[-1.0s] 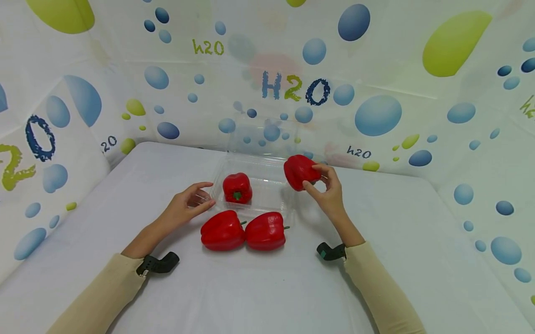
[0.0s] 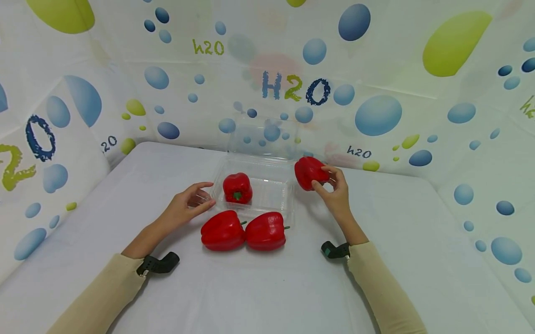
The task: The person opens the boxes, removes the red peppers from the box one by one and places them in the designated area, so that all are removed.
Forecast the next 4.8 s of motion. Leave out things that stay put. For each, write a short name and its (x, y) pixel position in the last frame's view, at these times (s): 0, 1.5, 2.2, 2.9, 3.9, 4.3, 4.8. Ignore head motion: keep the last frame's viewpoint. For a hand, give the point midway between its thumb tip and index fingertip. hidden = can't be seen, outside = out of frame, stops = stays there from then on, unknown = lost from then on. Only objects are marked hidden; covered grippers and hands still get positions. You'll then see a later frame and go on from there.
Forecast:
right hand: (312, 174) (310, 182) (308, 182) (309, 180) (306, 174) (301, 174) (291, 181)

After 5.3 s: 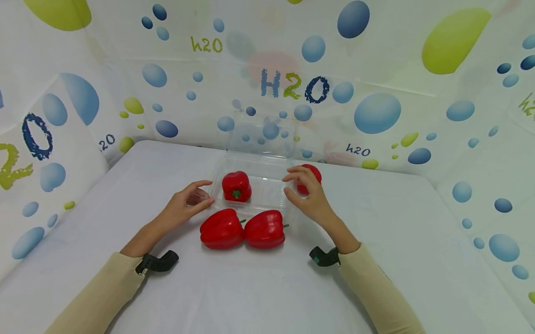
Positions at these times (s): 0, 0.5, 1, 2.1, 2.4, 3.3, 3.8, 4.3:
right hand: (279, 186) (271, 189) (264, 187) (250, 186) (248, 184) (239, 187) stops

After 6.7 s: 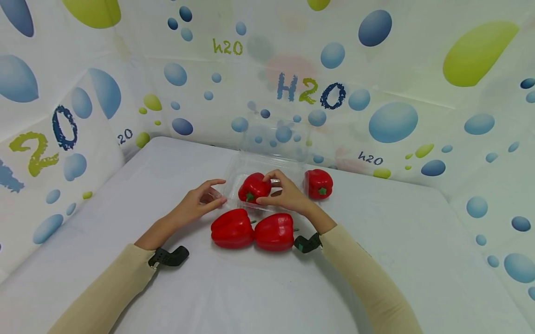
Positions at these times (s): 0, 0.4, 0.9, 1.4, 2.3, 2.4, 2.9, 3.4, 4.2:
red bell pepper: (254, 188) (255, 187) (256, 186) (259, 185) (265, 186) (266, 186) (271, 187) (278, 188) (285, 191)
right hand: (256, 190) (256, 188) (258, 186) (261, 186) (269, 187) (269, 188) (275, 189) (282, 190) (290, 193)

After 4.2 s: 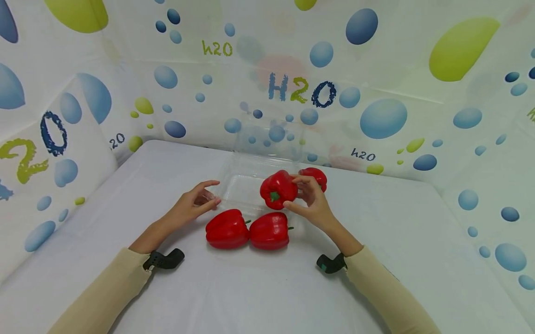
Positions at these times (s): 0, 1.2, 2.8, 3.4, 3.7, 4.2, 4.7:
red bell pepper: (278, 190) (293, 194) (316, 201) (318, 204) (320, 205) (321, 206) (318, 211)
right hand: (283, 192) (297, 196) (321, 203) (322, 205) (323, 205) (323, 206) (321, 211)

